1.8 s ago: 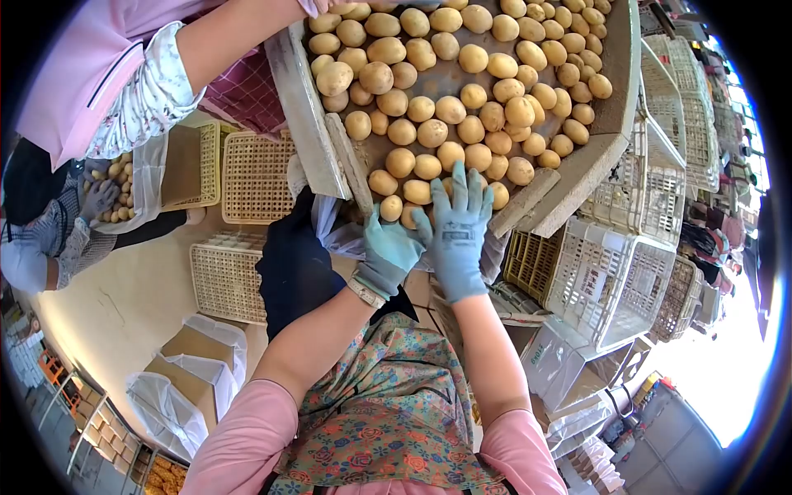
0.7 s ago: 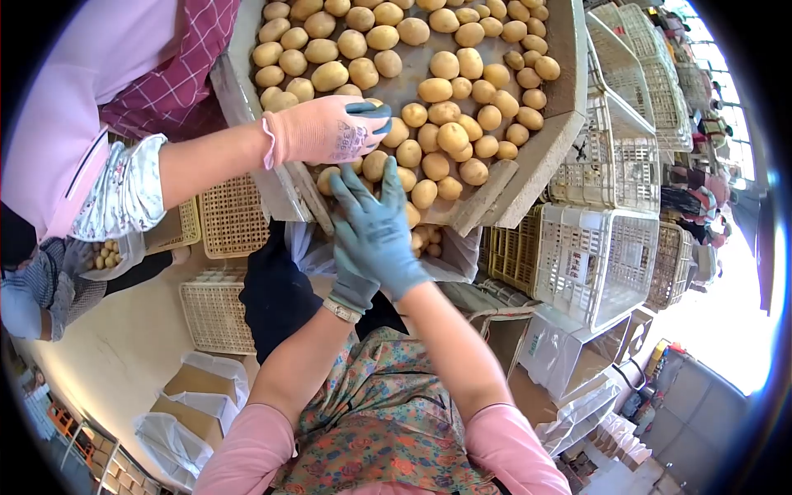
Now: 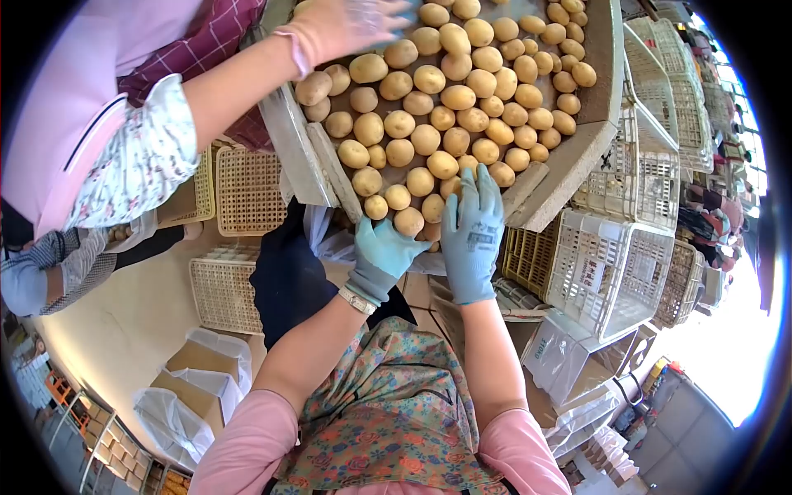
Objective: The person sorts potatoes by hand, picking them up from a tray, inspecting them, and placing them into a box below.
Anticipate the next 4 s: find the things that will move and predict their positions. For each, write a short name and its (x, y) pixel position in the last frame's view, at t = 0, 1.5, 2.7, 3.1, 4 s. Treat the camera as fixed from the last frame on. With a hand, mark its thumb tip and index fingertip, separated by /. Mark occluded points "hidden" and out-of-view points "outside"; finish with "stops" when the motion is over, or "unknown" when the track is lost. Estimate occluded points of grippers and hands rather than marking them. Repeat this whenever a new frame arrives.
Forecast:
right hand: (456, 197)/(469, 170) (464, 228)/(480, 194) (436, 210)/(439, 183) (437, 212)/(451, 178) (478, 232)/(486, 205)

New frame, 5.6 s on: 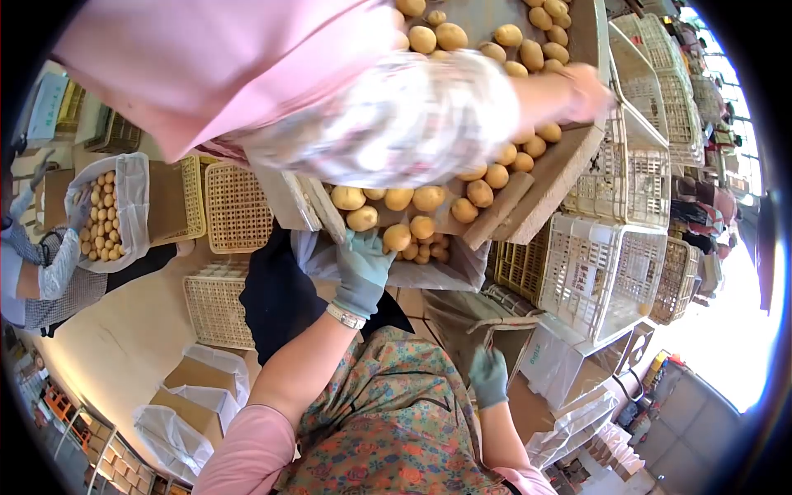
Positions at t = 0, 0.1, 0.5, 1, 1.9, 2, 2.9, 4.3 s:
pale oval potato: hidden hidden hidden hidden (358, 215) (367, 236) hidden hidden
left hand: (355, 228)/(371, 214) (355, 224)/(381, 209) (347, 229)/(377, 212) (350, 223)/(391, 206) (345, 232)/(378, 215) (346, 240)/(379, 231) (355, 225)/(392, 206) (372, 236)/(384, 211)
right hand: (498, 341)/(489, 334) (459, 289)/(459, 266) (371, 239)/(367, 207) (419, 247)/(420, 220) (368, 238)/(373, 216) (382, 268)/(383, 248) (619, 229)/(609, 206) (342, 198)/(334, 160)

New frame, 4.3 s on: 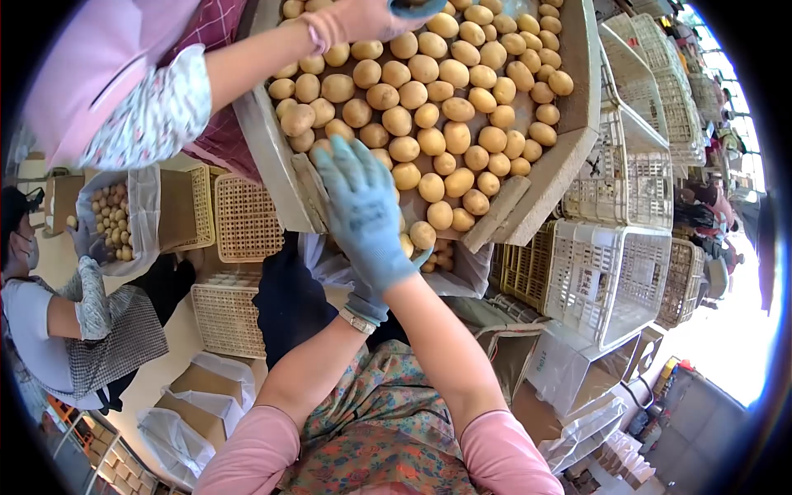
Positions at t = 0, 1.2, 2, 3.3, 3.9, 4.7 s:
brownish potato: hidden (464, 183) (464, 183) (467, 281) hidden hidden
left hand: (374, 241)/(387, 217) (354, 236)/(398, 216) (380, 249)/(393, 242) (372, 229)/(405, 211) (350, 240)/(382, 221) (356, 228)/(389, 209)
right hand: (344, 203)/(337, 166) (384, 223)/(391, 200) (369, 257)/(388, 227) (469, 288)/(480, 260) (339, 198)/(343, 158) (406, 250)/(395, 215)

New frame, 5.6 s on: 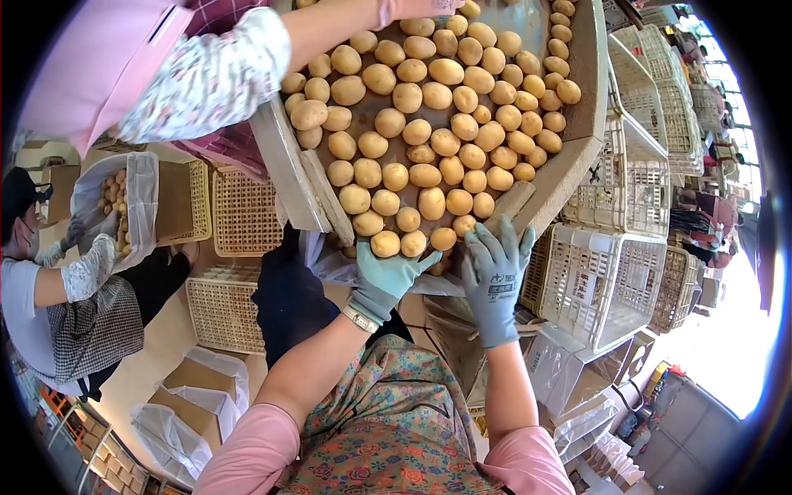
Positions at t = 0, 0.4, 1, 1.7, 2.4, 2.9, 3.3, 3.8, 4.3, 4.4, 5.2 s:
round yellow potato: hidden hidden (415, 253) (411, 325) hidden hidden hidden hidden hidden hidden hidden
small golden potato: hidden hidden hidden hidden hidden hidden (410, 157) (435, 189) (623, 228) (647, 221) hidden
left hand: (366, 223)/(406, 207) (364, 237)/(399, 220) (374, 231)/(404, 226) (381, 225)/(412, 214) (369, 226)/(409, 210) (387, 242)/(406, 219) (377, 233)/(405, 218) (375, 228)/(411, 212) (373, 227)/(414, 215) (372, 227)/(414, 213) (364, 225)/(402, 210)
right hand: (468, 257)/(466, 232) (358, 214)/(356, 184) (428, 259)/(419, 227) (432, 309)/(403, 296) (566, 251)/(548, 231) (397, 183)/(388, 152) (407, 187)/(423, 157) (451, 192)/(442, 165) (551, 255)/(547, 228) (586, 250)/(580, 220) (420, 166)/(427, 135)

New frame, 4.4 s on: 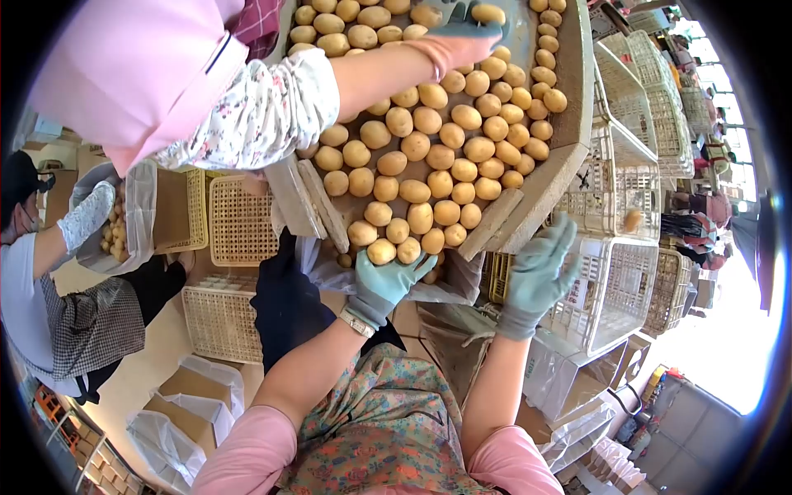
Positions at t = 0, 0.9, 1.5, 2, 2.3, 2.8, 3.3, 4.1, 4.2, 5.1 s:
large round potato: (416, 145) (416, 145) (399, 159) (375, 255) (370, 267) (357, 261) (483, 338) (539, 392) (543, 392) (464, 367)
round tan potato: hidden hidden hidden (396, 279) (395, 290) (371, 293) (480, 355) (501, 401) (496, 394) (445, 370)
left hand: (365, 234)/(406, 221) (357, 232)/(395, 218) (356, 232)/(395, 215) (373, 252)/(391, 226) (353, 93)/(374, 68) (351, 277)/(350, 243) (357, 230)/(400, 217) (370, 225)/(403, 218) (374, 222)/(403, 215) (365, 216)/(395, 206)
right hand: (572, 250)/(565, 222) (412, 175)/(418, 146) (403, 180)/(417, 142) (367, 277)/(409, 219) (366, 292)/(404, 229) (414, 269)/(372, 242) (497, 335)/(487, 330) (531, 373)/(516, 360) (539, 367)/(514, 344) (447, 357)/(444, 344)

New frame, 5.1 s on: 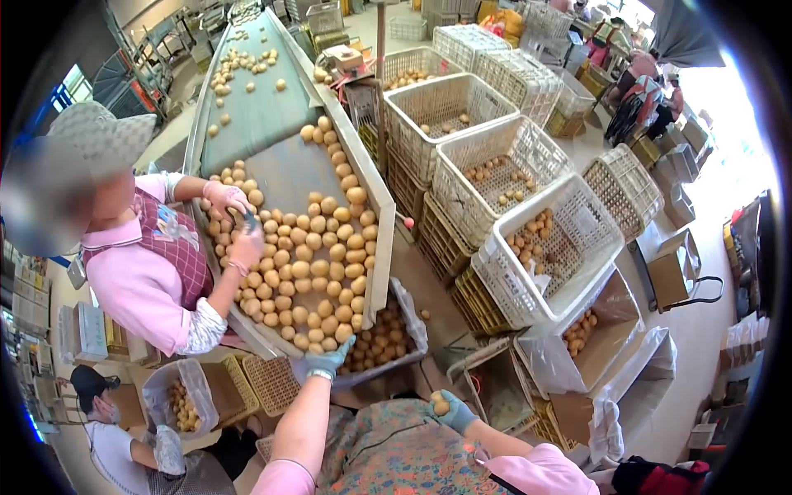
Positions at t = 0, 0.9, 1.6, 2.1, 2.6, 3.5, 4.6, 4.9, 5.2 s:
large round potato: (438, 397) (591, 345) hidden hidden hidden hidden hidden hidden hidden
round tan potato: (442, 408) (549, 383) (363, 359) (364, 378) (544, 345) hidden hidden hidden hidden
yellow potato: hidden hidden hidden hidden hidden hidden (429, 369) (590, 331) hidden
left hand: (307, 336)/(323, 322) (318, 334)/(335, 326) (300, 335)/(318, 327) (306, 339)/(322, 326) (308, 338)/(324, 325) (307, 347)/(316, 329) (308, 342)/(324, 330) (306, 342)/(322, 327) (311, 352)/(324, 341)
right hand: (434, 398)/(431, 391) (571, 367)/(564, 361) (369, 377)/(358, 329) (352, 398)/(355, 347) (551, 339)/(547, 333) (313, 338)/(309, 325) (433, 357)/(423, 353) (538, 331)/(531, 323) (330, 339)/(325, 328)

